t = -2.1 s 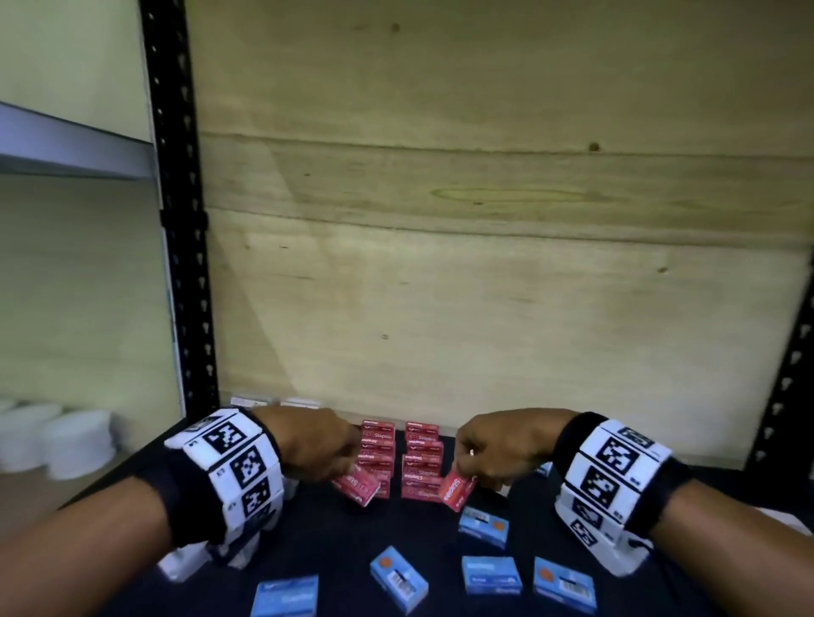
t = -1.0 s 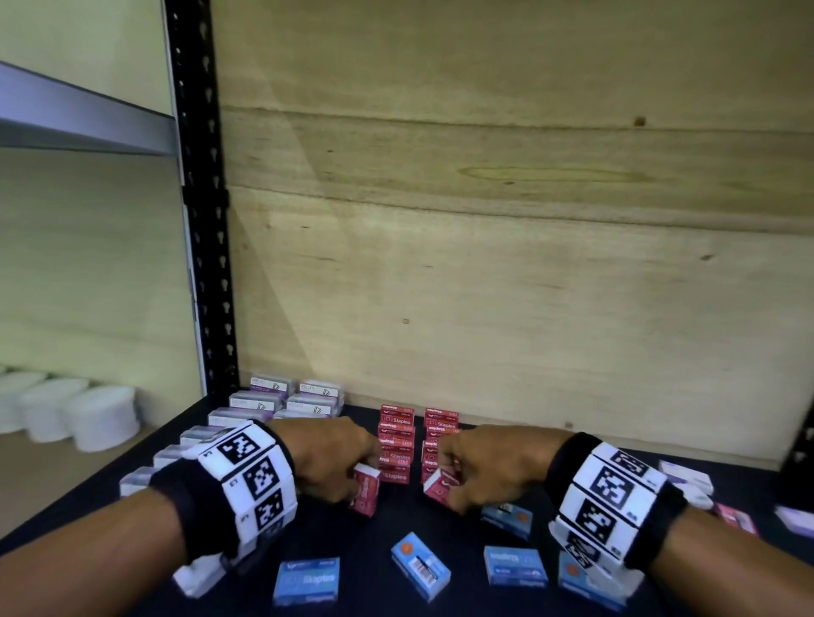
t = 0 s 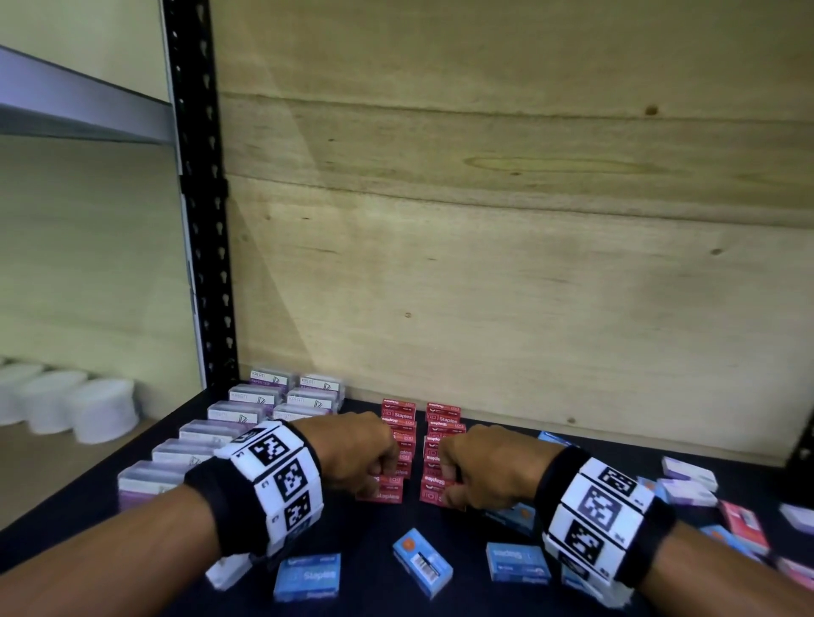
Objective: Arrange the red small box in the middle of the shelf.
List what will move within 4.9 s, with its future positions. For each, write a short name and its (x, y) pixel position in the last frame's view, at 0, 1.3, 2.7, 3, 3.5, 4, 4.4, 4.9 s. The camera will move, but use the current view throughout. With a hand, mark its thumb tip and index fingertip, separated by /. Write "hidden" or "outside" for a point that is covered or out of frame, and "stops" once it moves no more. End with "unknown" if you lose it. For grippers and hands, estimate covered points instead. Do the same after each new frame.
small blue staples box: (422, 562) (426, 562) (527, 513) stops
small blue staples box: (514, 516) (515, 519) (593, 531) stops
small white and purple box: hidden (507, 459) (516, 462) (541, 464) (644, 439) (773, 478) (789, 486) (789, 489)
small white and purple box: hidden (504, 444) (504, 444) (504, 444) (509, 448) (689, 456) (738, 470) (735, 476)
left hand: (378, 489)/(392, 472) (417, 571)/(437, 545) (491, 431)/(490, 420) (497, 436)/(506, 421) (505, 439)/(509, 430) (686, 459)/(665, 439) (739, 475)/(715, 450) (762, 510)/(714, 482)
right hand: (443, 496)/(455, 486) (521, 537)/(514, 503) (529, 467)/(544, 468) (556, 468)/(561, 461) (658, 444)/(672, 443) (787, 482)/(812, 487) (808, 500)/outside (806, 498)/outside

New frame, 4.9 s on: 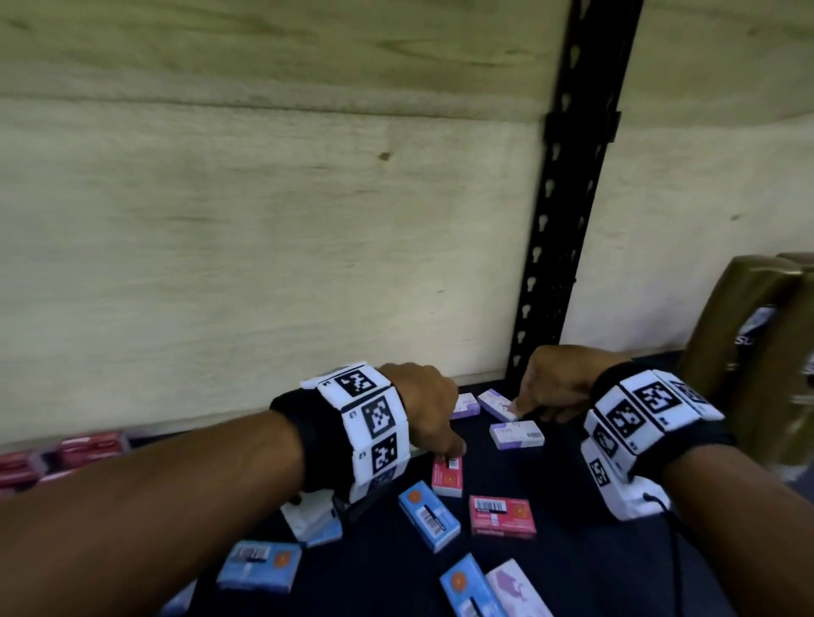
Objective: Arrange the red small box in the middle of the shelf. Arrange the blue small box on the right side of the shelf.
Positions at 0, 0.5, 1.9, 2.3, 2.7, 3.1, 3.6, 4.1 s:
small red staples box: (448, 473) (454, 452) outside outside outside outside stops
small red staples box: (502, 516) (500, 516) outside outside outside outside stops
small blue staples box: outside outside outside outside outside outside outside (192, 548)
left hand: (466, 443)/(425, 428) (457, 458)/(438, 446) outside outside outside outside outside outside
right hand: (508, 410)/(526, 413) (525, 523)/(515, 487) outside outside outside outside outside (167, 615)/(179, 541)

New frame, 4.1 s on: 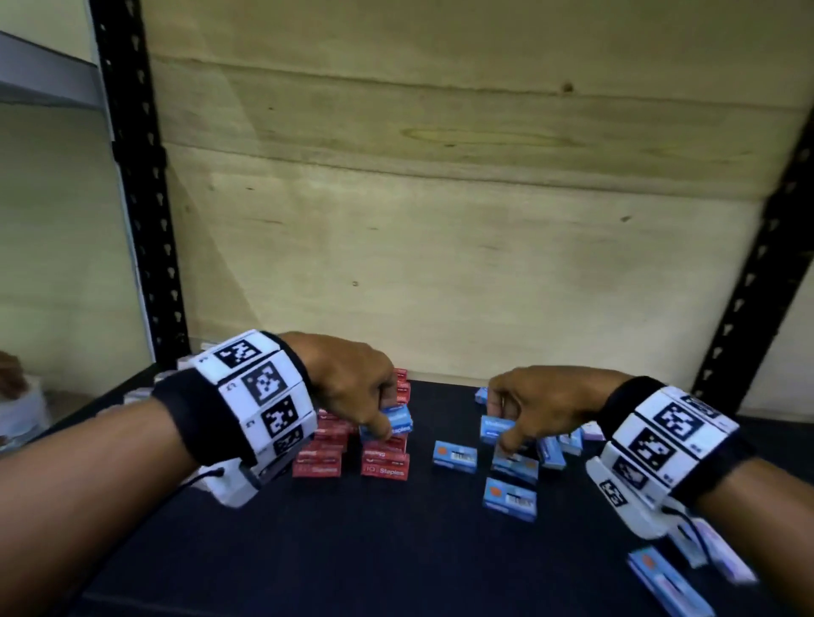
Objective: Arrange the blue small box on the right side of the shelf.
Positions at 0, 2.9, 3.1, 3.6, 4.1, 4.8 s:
small blue staples box: (388, 422) (479, 382) hidden hidden hidden hidden
small blue staples box: (497, 430) (511, 388) stops
small blue staples box: (482, 396) (482, 396) (482, 396) (549, 397) (548, 398) (538, 399)
small blue staples box: hidden (527, 433) (527, 433) (533, 426) (493, 423) (473, 418)
left hand: (397, 433)/(390, 414) (467, 373)/(466, 359) (513, 414)/(485, 402) (527, 442)/(510, 424) (485, 421)/(494, 402) (475, 419)/(498, 408)
right hand: (497, 454)/(495, 422) (535, 384)/(541, 390) (552, 401)/(548, 405) (550, 406)/(550, 402) (549, 404)/(553, 410) (546, 407)/(548, 401)

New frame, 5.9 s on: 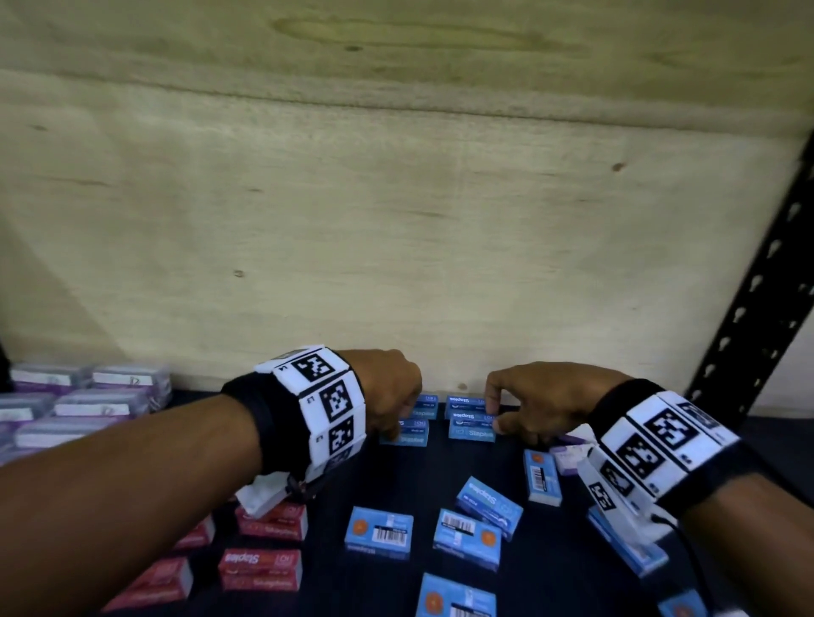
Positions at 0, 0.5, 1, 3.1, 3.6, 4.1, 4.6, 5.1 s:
small blue staples box: (379, 532) (379, 532) (387, 527) hidden hidden hidden (429, 463) (429, 463)
small blue staples box: (467, 539) (467, 539) (467, 539) (467, 539) (468, 544) (447, 520) (415, 512) (421, 515)
small blue staples box: (490, 506) (490, 506) (491, 521) (481, 455) stops
small blue staples box: (543, 477) (543, 477) (543, 477) (543, 477) (540, 475) (529, 484) (519, 495) (536, 482)
left hand: (399, 430)/(400, 416) (396, 449)/(385, 418) (369, 550)/(384, 499) unknown
right hand: (490, 428)/(492, 418) (489, 436)/(513, 424) (465, 512)/(443, 481) (493, 462)/(491, 433) (550, 514)/(531, 461) (492, 465)/(533, 478) (479, 486)/(530, 482) (540, 490)/(533, 469)

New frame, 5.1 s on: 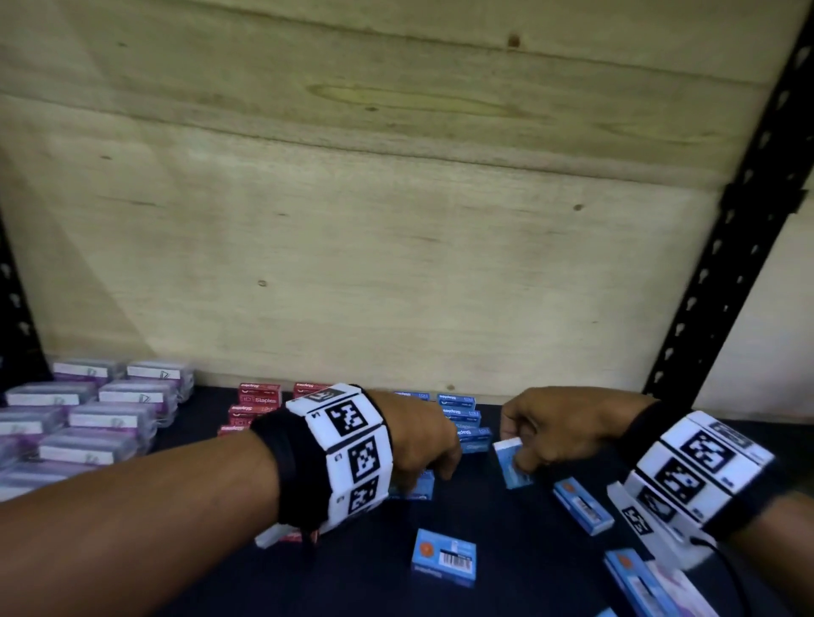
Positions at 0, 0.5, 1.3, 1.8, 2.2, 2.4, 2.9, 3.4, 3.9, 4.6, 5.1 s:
small blue staples box: (444, 557) (444, 557) (444, 557) (450, 555) (438, 526) (410, 513) (421, 501) (420, 483) stops
small blue staples box: (416, 485) (408, 472) (419, 471) (419, 466) (419, 462) stops
small blue staples box: (511, 463) (486, 478) (475, 466) (476, 458) stops
small blue staples box: (582, 505) (582, 505) (582, 505) (584, 509) (525, 499) (502, 499) (491, 494) (485, 482) stops
small blue staples box: (640, 584) (640, 584) (640, 584) (640, 584) (640, 584) (640, 584) (640, 584) (640, 584) (629, 575) (572, 531) (515, 518)
small blue staples box: hidden outside outside outside outside outside outside outside outside (494, 566) (421, 540)
left hand: (413, 479)/(452, 466) (398, 460)/(405, 447) (402, 462)/(402, 449) (444, 578)/(441, 520) (431, 538)/(419, 521) (413, 509)/(386, 502) (420, 495)/(403, 474) (432, 509)/(422, 440) outside/(606, 612) (495, 608)/(473, 593) (421, 564)/(402, 553)
right hand: (514, 467)/(509, 450) (496, 498)/(495, 468) (483, 474)/(484, 452) (567, 521)/(589, 497) (555, 513)/(542, 505) (517, 493)/(512, 491) (505, 493)/(508, 485) (547, 516)/(530, 484) outside/(604, 546) (564, 523)/(548, 528) (539, 530)/(527, 518)

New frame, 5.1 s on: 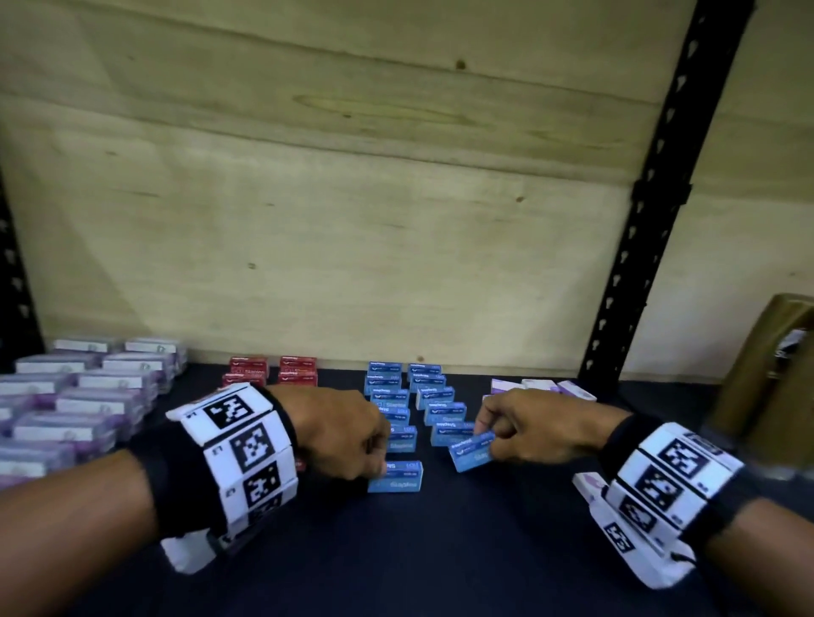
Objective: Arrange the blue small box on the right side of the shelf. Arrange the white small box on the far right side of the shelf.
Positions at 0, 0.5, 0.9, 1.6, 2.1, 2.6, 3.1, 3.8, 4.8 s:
small blue staples box: (473, 452) (459, 454) (452, 449) stops
small blue staples box: (396, 477) (395, 465) (380, 455) stops
left hand: (393, 471)/(378, 469) (389, 459)/(381, 452) (428, 435)/(406, 427) (503, 388)/(493, 384) (505, 389)/(502, 377) (493, 373)/(487, 375) (492, 376)/(479, 374) (491, 375)/(478, 371) (502, 375)/(484, 362)
right hand: (490, 450)/(480, 443) (466, 460)/(465, 442) (524, 410)/(523, 402) (592, 416)/(582, 406) (547, 391)/(530, 376) (542, 389)/(537, 372) (544, 384)/(541, 375) (551, 375)/(522, 375) (540, 377)/(541, 369)

